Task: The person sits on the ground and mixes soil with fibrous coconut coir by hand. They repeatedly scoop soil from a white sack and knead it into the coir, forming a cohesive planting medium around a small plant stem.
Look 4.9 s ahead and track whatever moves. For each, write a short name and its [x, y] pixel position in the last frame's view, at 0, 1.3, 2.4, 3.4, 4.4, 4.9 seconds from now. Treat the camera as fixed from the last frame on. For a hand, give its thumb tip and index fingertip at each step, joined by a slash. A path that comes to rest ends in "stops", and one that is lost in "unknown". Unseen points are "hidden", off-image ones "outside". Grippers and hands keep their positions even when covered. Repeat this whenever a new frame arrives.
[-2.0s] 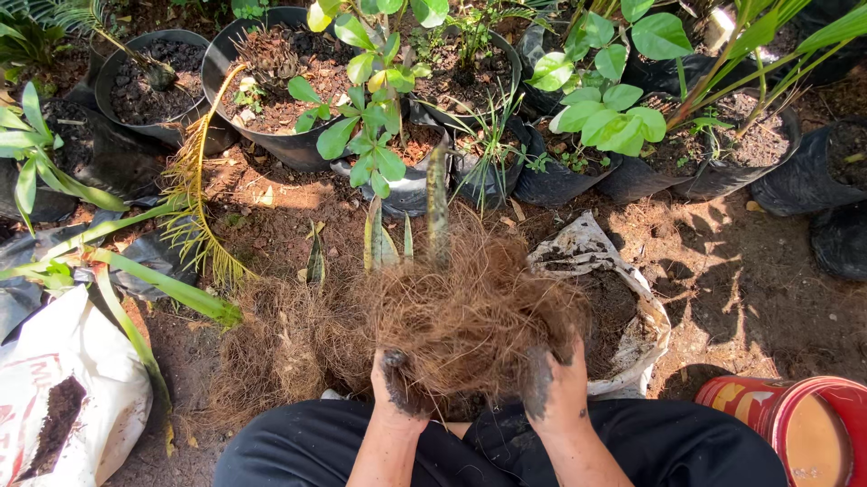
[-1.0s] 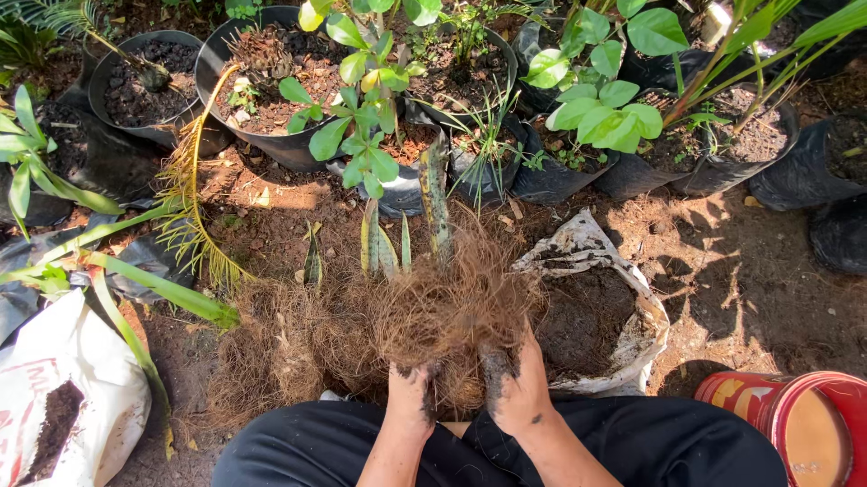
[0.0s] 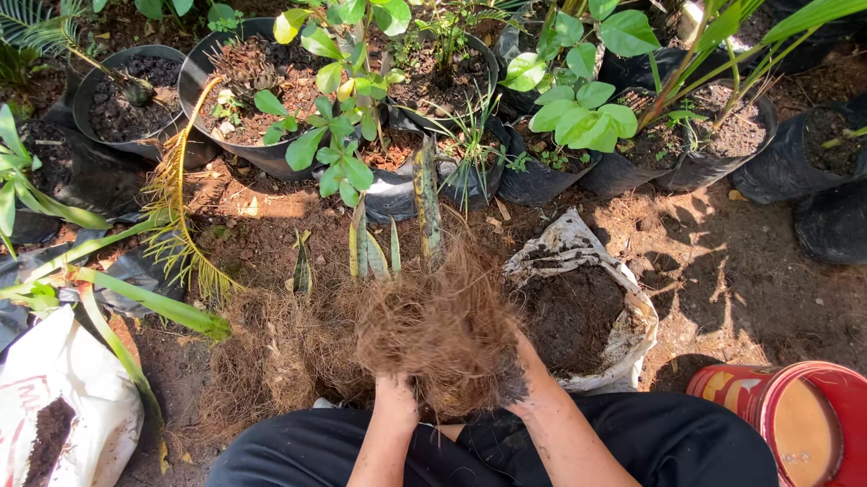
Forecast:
coir-wrapped soil ball with snake plant: [440, 331] [424, 330] [432, 335] [425, 345] [425, 322] [426, 329]
left hand: [402, 347]/[409, 325] [395, 351]/[383, 323] [388, 340]/[394, 323] [411, 346]/[384, 325] [404, 339]/[391, 322] [404, 360]/[384, 339]
right hand: [486, 325]/[468, 296] [518, 317]/[526, 274] [520, 330]/[494, 314] [589, 309]/[546, 299] [450, 383]/[444, 342] [472, 349]/[483, 312]

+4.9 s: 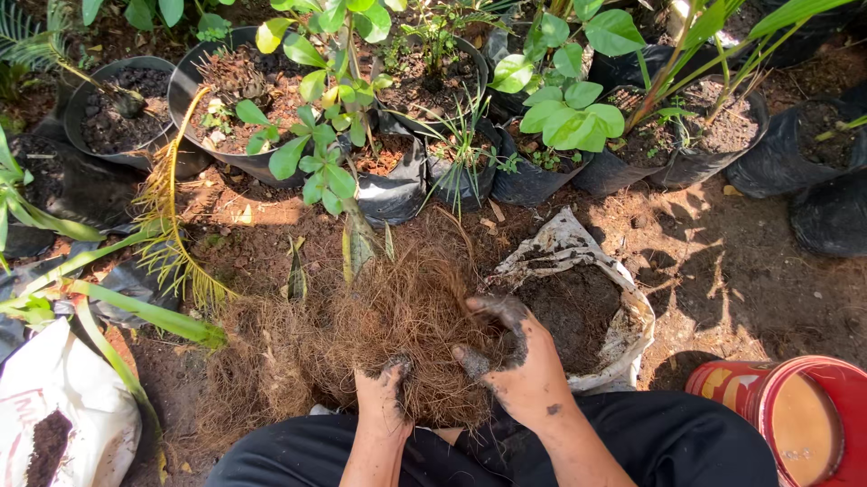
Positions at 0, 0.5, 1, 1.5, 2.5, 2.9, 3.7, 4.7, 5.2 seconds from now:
coir-wrapped soil ball with snake plant: [423, 331] [434, 338] [433, 346] [449, 319] [444, 346] [443, 360] [444, 354] [414, 333] [433, 341]
left hand: [401, 364]/[382, 342] [401, 377]/[388, 344] [387, 362]/[391, 351] [417, 373]/[347, 320] [428, 345]/[402, 318] [410, 336]/[395, 316] [399, 341]/[391, 325] [361, 319]/[393, 301] [382, 330]/[388, 320]
right hand: [464, 351]/[475, 314] [507, 330]/[502, 299] [476, 375]/[468, 316] [466, 344]/[477, 285] [437, 393]/[438, 325] [466, 355]/[469, 302] [482, 328]/[494, 300] [446, 385]/[452, 354] [478, 340]/[486, 323]

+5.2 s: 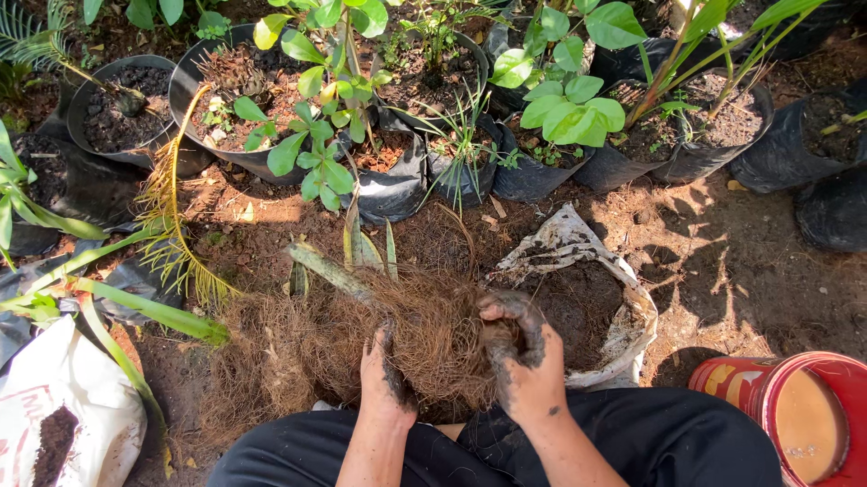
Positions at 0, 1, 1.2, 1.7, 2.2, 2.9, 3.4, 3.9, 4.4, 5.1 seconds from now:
coir-wrapped soil ball with snake plant: [433, 338] [455, 333] [450, 330] [439, 335] [450, 344] [455, 369] [429, 346] [442, 340] [431, 337] [367, 350]
left hand: [382, 327]/[389, 317] [406, 326]/[393, 310] [418, 336]/[394, 301] [425, 327]/[369, 289] [410, 332]/[398, 323] [446, 344]/[418, 325] [367, 332]/[389, 323] [392, 329]/[400, 314] [395, 347]/[367, 339] [314, 379]/[335, 354]
right hand: [478, 336]/[486, 320] [455, 358]/[472, 286] [440, 360]/[479, 289] [437, 373]/[472, 299] [477, 348]/[488, 284] [467, 345]/[457, 331] [502, 323]/[484, 270] [433, 366]/[466, 302] [460, 333]/[455, 296] [191, 423]/[193, 390]

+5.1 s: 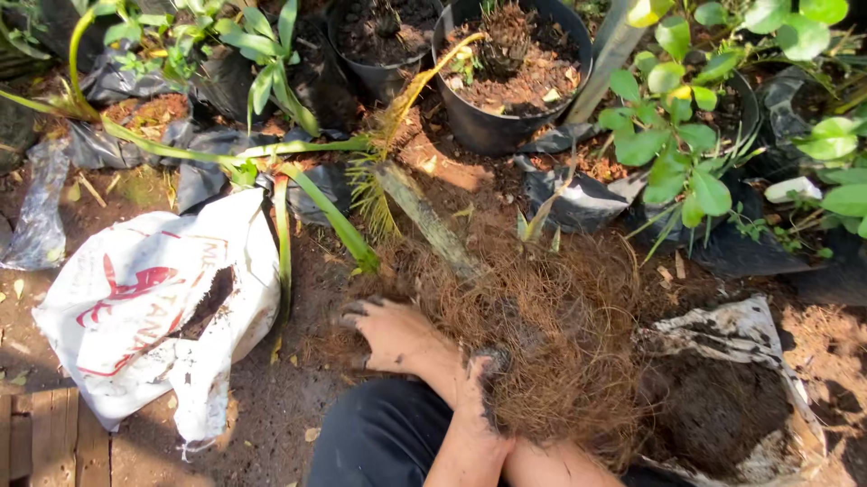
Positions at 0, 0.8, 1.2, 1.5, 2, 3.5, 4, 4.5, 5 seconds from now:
coir-wrapped soil ball with snake plant: [549, 345] [537, 327] [513, 335] [524, 341] [455, 305] [642, 391] [719, 402] [671, 382] [660, 415]
loose tuft of coconut coir: [355, 338] [523, 285] [597, 263] [634, 255] [837, 259] hidden hidden hidden hidden
left hand: [490, 347]/[508, 332] [465, 345]/[501, 332] [431, 333]/[467, 315] [444, 331]/[473, 313] [412, 307]/[409, 285] [555, 350]/[558, 332] [695, 400]/[679, 334] [641, 421]/[614, 331] [607, 397]/[583, 347]
right hand: [362, 328]/[364, 298] [501, 242]/[507, 233] [602, 251]/[591, 238] [674, 225]/[672, 214] outside [727, 482]/[728, 360] [721, 440]/[729, 364] [685, 444]/[720, 365] [738, 462]/[728, 375]

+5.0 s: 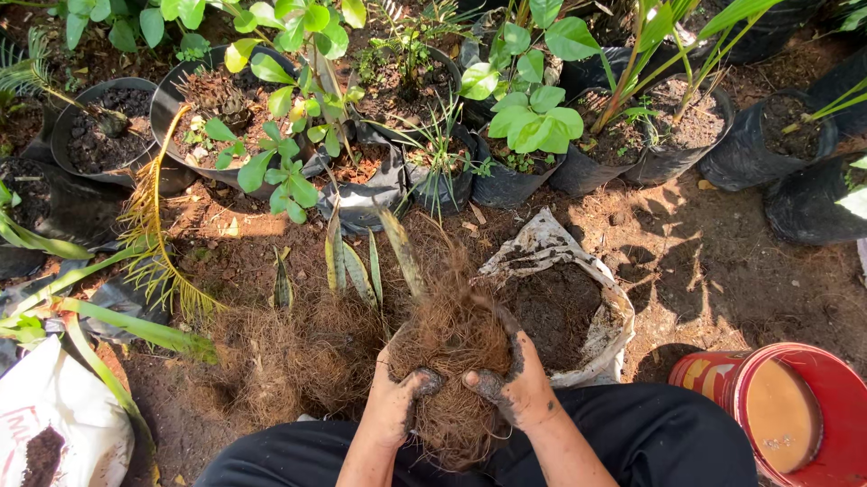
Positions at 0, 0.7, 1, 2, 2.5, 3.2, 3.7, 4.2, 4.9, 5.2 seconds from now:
coir-wrapped soil ball with snake plant: [454, 363] [458, 364] [451, 374] [433, 351] [457, 354] [429, 361] [436, 367] [375, 333] [362, 321] [361, 318]
left hand: [424, 368]/[406, 334] [421, 368]/[409, 338] [439, 374]/[405, 329] [395, 359]/[401, 334] [415, 366]/[443, 364] [386, 355]/[401, 341] [404, 359]/[395, 342] [342, 334]/[347, 310] [318, 324]/[325, 315] [322, 323]/[324, 322]
right hand: [469, 378]/[471, 306] [457, 374]/[494, 297] [466, 364]/[465, 333] [444, 409]/[458, 312] [439, 416]/[495, 343] [428, 435]/[492, 375] [487, 391]/[457, 327] [583, 273]/[583, 270] [446, 324]/[460, 322] [470, 291]/[467, 298]

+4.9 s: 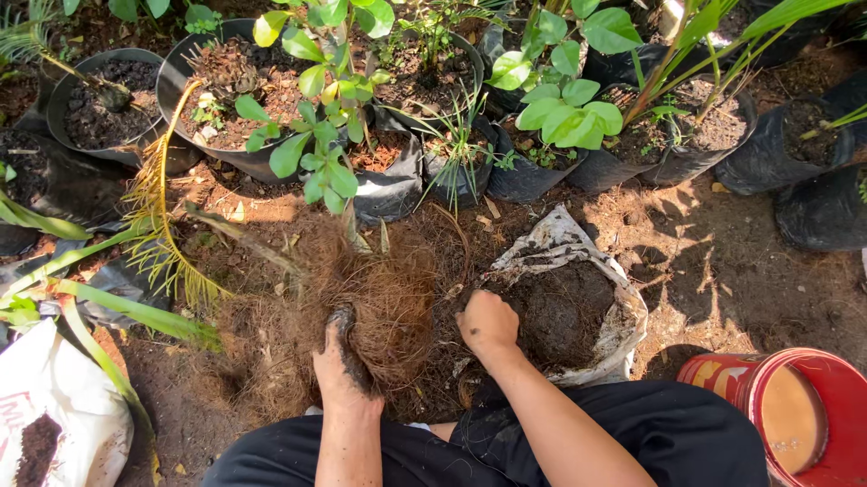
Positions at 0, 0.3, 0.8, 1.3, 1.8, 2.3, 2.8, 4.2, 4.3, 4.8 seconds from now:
coir-wrapped soil ball with snake plant: [379, 314] [377, 310] [385, 310] [392, 298] [402, 310] [390, 305] [405, 304] [390, 300] [387, 298] [380, 304]
left hand: [334, 316]/[340, 305] [337, 314]/[337, 312] [348, 311]/[342, 317] [372, 312]/[336, 322] [415, 324]/[355, 297] [406, 324]/[346, 301] [424, 328]/[356, 303] [392, 330]/[347, 308] [397, 331]/[352, 310] [390, 340]/[341, 325]
right hand: [460, 318]/[473, 317] [490, 287]/[487, 294] [483, 316]/[481, 284] [470, 309]/[465, 302] [591, 231]/[589, 213] [539, 120]/[545, 102] unknown

